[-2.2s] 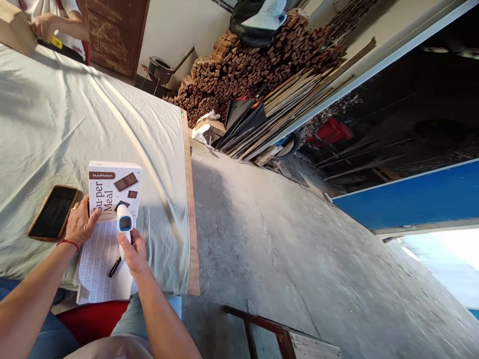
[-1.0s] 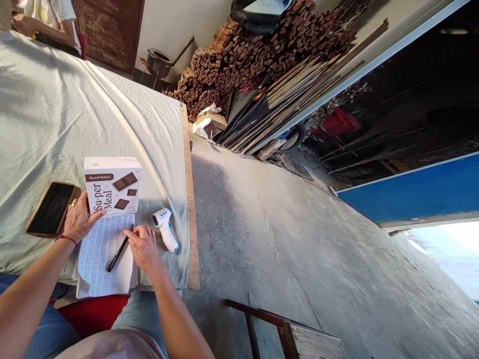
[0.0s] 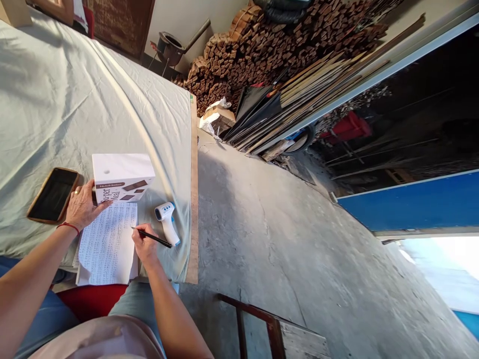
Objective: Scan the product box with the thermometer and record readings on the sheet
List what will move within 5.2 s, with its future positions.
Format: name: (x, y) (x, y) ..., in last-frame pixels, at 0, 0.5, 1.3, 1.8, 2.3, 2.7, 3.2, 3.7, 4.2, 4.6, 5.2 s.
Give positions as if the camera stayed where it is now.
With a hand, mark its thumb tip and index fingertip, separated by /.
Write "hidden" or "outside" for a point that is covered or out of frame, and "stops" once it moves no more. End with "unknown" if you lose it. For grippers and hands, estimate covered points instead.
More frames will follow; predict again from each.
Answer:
white and blue infrared thermometer: (167, 221) (167, 221) (167, 221) (167, 221) (167, 221) (167, 221) (167, 221) (167, 221) (167, 221) (165, 218) (127, 207)
black pen: (152, 236) (149, 237) (150, 237) (151, 238) (151, 238) (151, 237) (152, 238) (150, 248) (124, 217) (119, 210) (119, 210)
left hand: (111, 200)/(97, 184) (110, 200)/(97, 184) (111, 200)/(98, 184) (111, 200)/(99, 184) (111, 200)/(98, 184) (111, 200)/(99, 184) (111, 201)/(98, 184) (106, 199)/(97, 184) (102, 193)/(95, 184) (102, 193)/(96, 184) (98, 192)/(96, 182)
right hand: (134, 230)/(133, 232) (134, 230)/(133, 232) (136, 231)/(135, 234) (137, 230)/(135, 233) (137, 230)/(136, 234) (138, 230)/(136, 234) (138, 230)/(137, 233) (148, 229)/(144, 222) (142, 220)/(139, 215) (161, 225)/(172, 217) (125, 214)/(125, 222)

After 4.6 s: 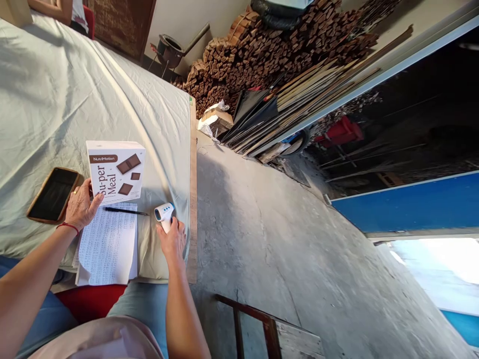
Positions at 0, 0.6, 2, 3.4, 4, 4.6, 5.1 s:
white and blue infrared thermometer: (165, 218) (130, 207) (121, 230) (164, 217) stops
black pen: (124, 210) (124, 210) (124, 210) (130, 220) (147, 243) stops
right hand: (161, 226)/(171, 218) (126, 214)/(125, 222) (118, 235)/(114, 245) (143, 226)/(139, 228) (130, 233)/(130, 236) stops

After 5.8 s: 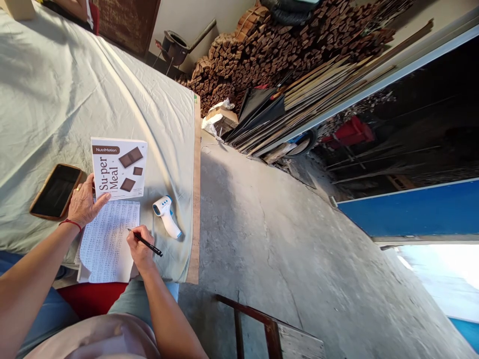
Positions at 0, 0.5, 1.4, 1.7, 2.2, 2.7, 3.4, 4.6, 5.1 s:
white and blue infrared thermometer: (166, 216) (166, 216) (166, 216) (166, 216) (166, 216) (166, 216) (162, 208) (127, 202) (131, 212)
black pen: (146, 241) (151, 242) (146, 241) (147, 242) (147, 242) (140, 249) (120, 245) stops
right hand: (132, 231)/(131, 237) (135, 232)/(134, 236) (132, 231)/(131, 235) (132, 231)/(132, 235) (133, 231)/(132, 236) (148, 233)/(141, 225) (159, 216)/(161, 211) (123, 207)/(123, 217) (131, 215)/(124, 226)

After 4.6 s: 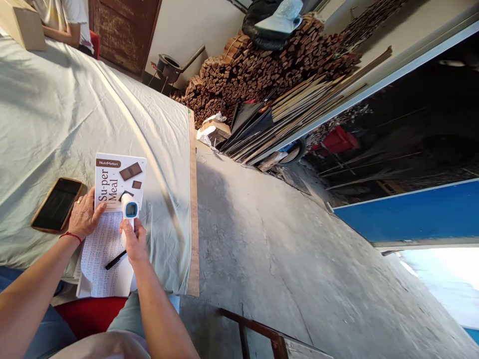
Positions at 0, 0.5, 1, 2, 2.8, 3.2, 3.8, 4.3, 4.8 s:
white and blue infrared thermometer: (129, 214) (132, 224) (161, 223) (167, 230) stops
black pen: (117, 258) (117, 258) (117, 258) (171, 249) (153, 251) stops
right hand: (124, 219)/(124, 229) (132, 227)/(125, 238) (158, 228)/(164, 224) (152, 242)/(148, 242) (136, 243)/(135, 245) stops

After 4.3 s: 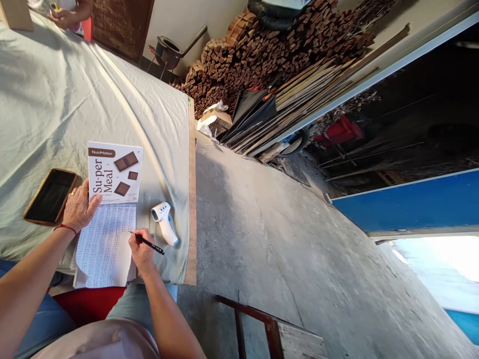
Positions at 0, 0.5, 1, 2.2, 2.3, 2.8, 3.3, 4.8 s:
white and blue infrared thermometer: (164, 221) (164, 221) (164, 221) (164, 221) (164, 221) (161, 215) (126, 206) (141, 218)
black pen: (147, 242) (148, 243) (152, 243) (121, 226) (120, 218) (117, 221) stops
right hand: (134, 234)/(133, 238) (135, 235)/(133, 238) (137, 234)/(135, 237) (139, 226)/(134, 221) (140, 225)/(139, 217) (158, 223)/(161, 219) (120, 210)/(123, 219) (135, 227)/(135, 224)

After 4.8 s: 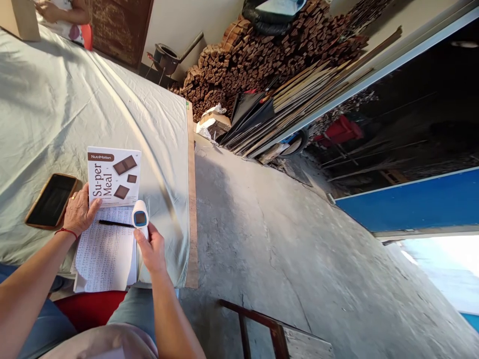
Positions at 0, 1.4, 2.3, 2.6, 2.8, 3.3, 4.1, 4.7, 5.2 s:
white and blue infrared thermometer: (141, 220) (162, 222) stops
black pen: (120, 223) (147, 248) (142, 249) (142, 249) (142, 249) (145, 249) (145, 249) (146, 253) (123, 218)
right hand: (135, 230)/(135, 227) (131, 241)/(129, 242) (129, 240)/(127, 245) (129, 240)/(127, 244) (129, 240)/(127, 245) (130, 240)/(128, 244) (132, 241)/(130, 244) (145, 238)/(138, 232) (148, 227)/(148, 216)

